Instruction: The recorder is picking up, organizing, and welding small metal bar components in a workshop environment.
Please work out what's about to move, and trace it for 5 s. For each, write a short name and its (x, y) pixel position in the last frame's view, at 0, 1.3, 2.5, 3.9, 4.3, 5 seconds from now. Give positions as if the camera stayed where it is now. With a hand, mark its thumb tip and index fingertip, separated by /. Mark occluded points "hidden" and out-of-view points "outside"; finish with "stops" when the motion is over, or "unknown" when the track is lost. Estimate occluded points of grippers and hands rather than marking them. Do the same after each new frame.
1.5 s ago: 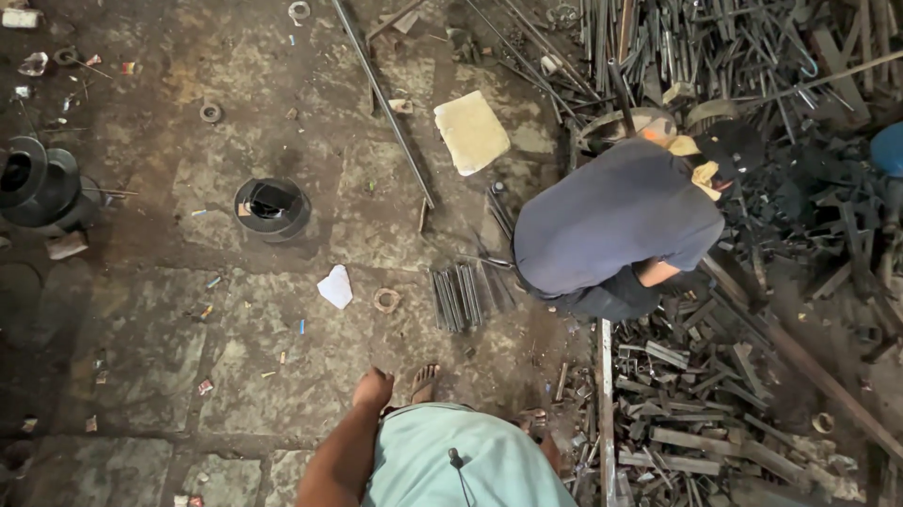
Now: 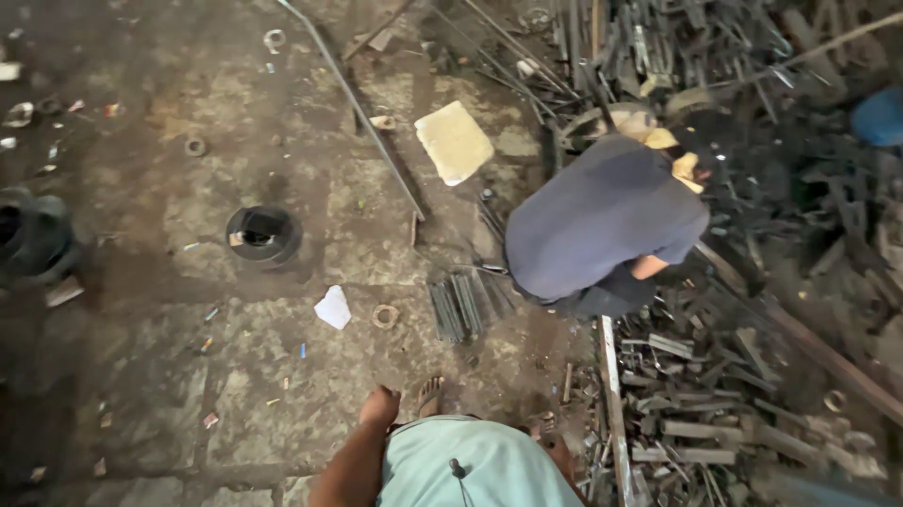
left hand: (397, 389)/(385, 391) (395, 391)/(382, 392) (519, 399)/(520, 390) (463, 356)/(474, 350) (356, 250)/(345, 222) (276, 161)/(246, 89)
right hand: (532, 440)/(543, 433) (534, 437)/(551, 431) (476, 335)/(488, 315) (405, 358)/(414, 348) (316, 239)/(319, 183) (268, 154)/(251, 72)

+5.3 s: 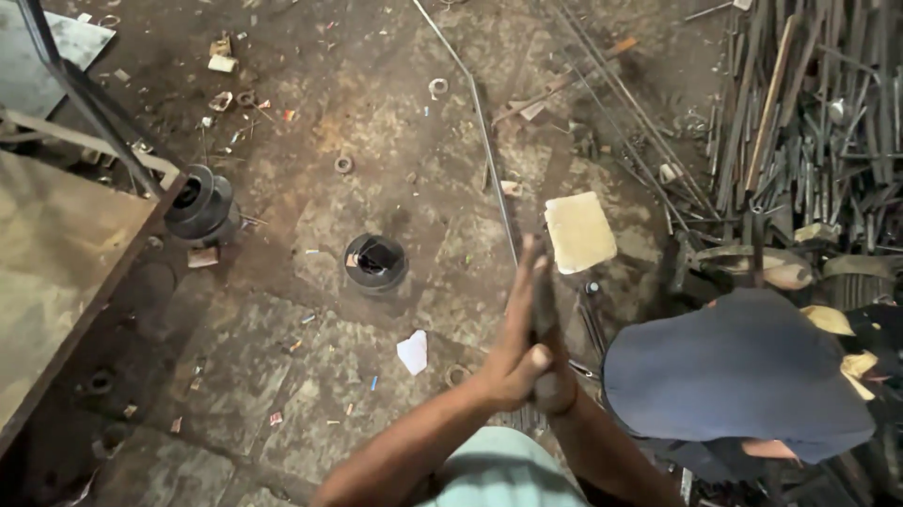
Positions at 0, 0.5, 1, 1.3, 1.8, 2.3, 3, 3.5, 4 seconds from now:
left hand: (538, 353)/(529, 262) (513, 326)/(518, 245) (517, 328)/(518, 259) (517, 342)/(529, 278) (467, 320)/(479, 310) (370, 442)/(362, 460) (439, 396)/(444, 398) (490, 431)/(489, 435) (530, 421)/(531, 427)
right hand: (534, 359)/(539, 271) (610, 333)/(578, 265) (526, 286)/(524, 252) (580, 351)/(541, 293) (501, 358)/(511, 321) outside (566, 442)/(577, 438) (578, 435)/(596, 428) (559, 399)/(575, 392)

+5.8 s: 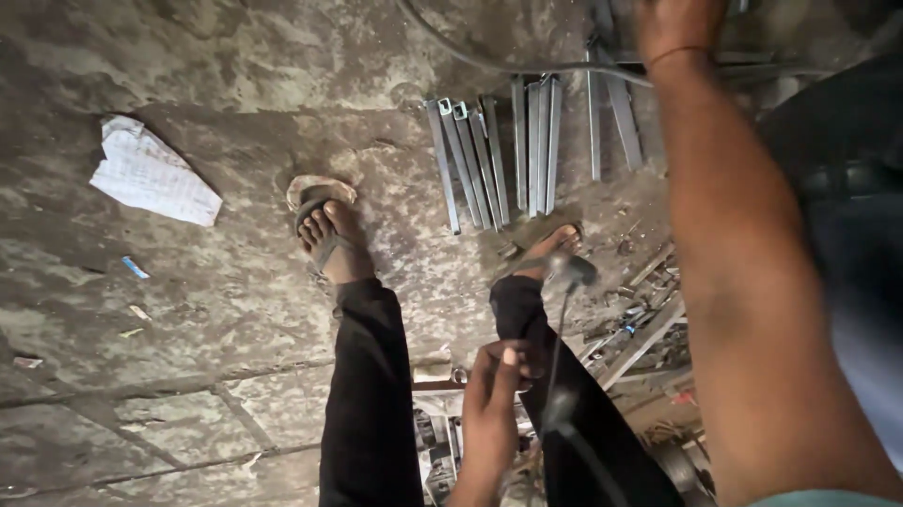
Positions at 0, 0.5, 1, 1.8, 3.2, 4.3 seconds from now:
bunch of short square metal tubes: hidden (453, 119) (471, 161) (455, 156) (410, 180) (410, 180)
left hand: (509, 352)/(526, 347) (497, 346)/(512, 341) (503, 352)/(518, 348) (481, 351)/(497, 346) (468, 355)/(485, 348) (479, 350)/(496, 346)

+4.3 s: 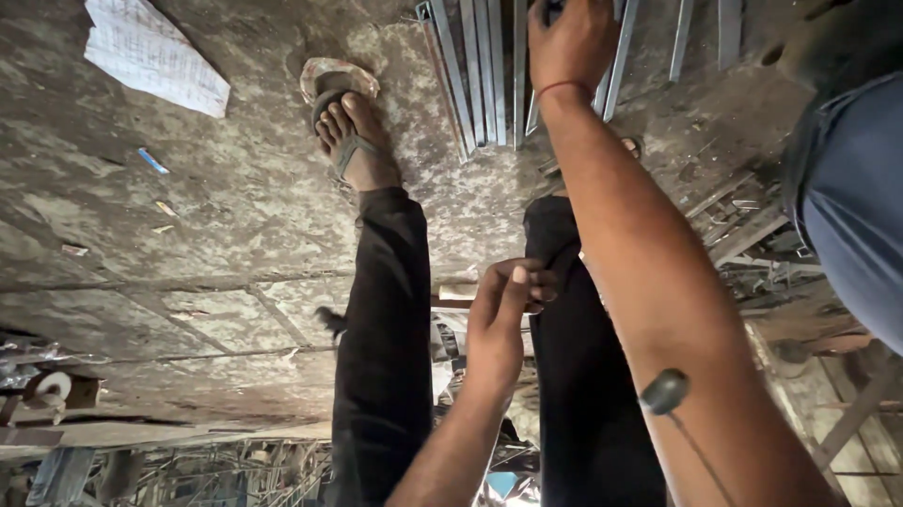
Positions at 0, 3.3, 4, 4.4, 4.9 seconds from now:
pair of grey metal bars: (705, 34) outside (627, 113) (586, 101) (544, 119)
left hand: (517, 272)/(536, 269) (565, 252)/(581, 253) (580, 295)/(593, 292) (540, 311)/(557, 305) (520, 312)/(534, 308)
right hand: outside outside (576, 129)/(605, 121) (546, 98)/(583, 87) (565, 69)/(595, 50)

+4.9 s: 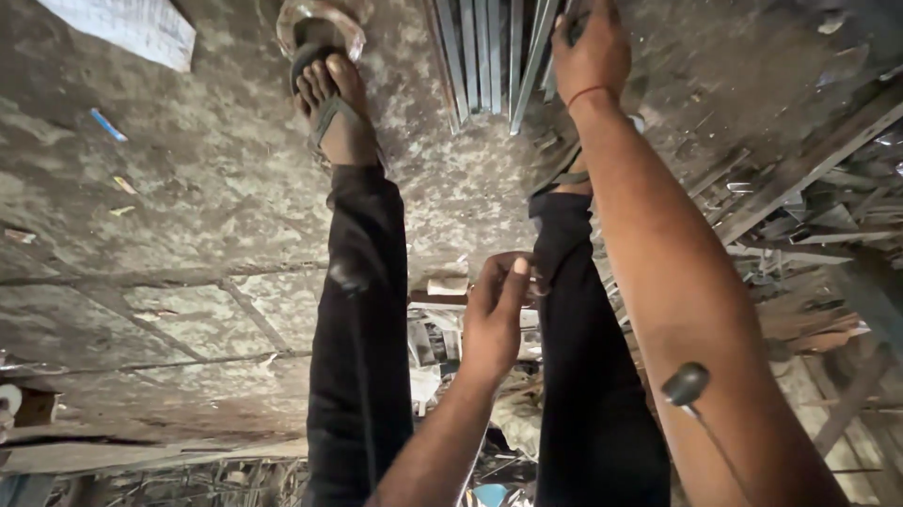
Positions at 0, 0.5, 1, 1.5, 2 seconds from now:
pair of grey metal bars: (540, 56) (540, 69) (538, 72) stops
left hand: (519, 264)/(533, 263) (512, 266)/(528, 266) (522, 266)/(538, 265) (534, 264)/(549, 264) (543, 262)/(556, 262)
right hand: (558, 21)/(588, 0) (536, 67)/(562, 56) (543, 59)/(570, 38) (544, 57)/(570, 38) (529, 57)/(564, 45)

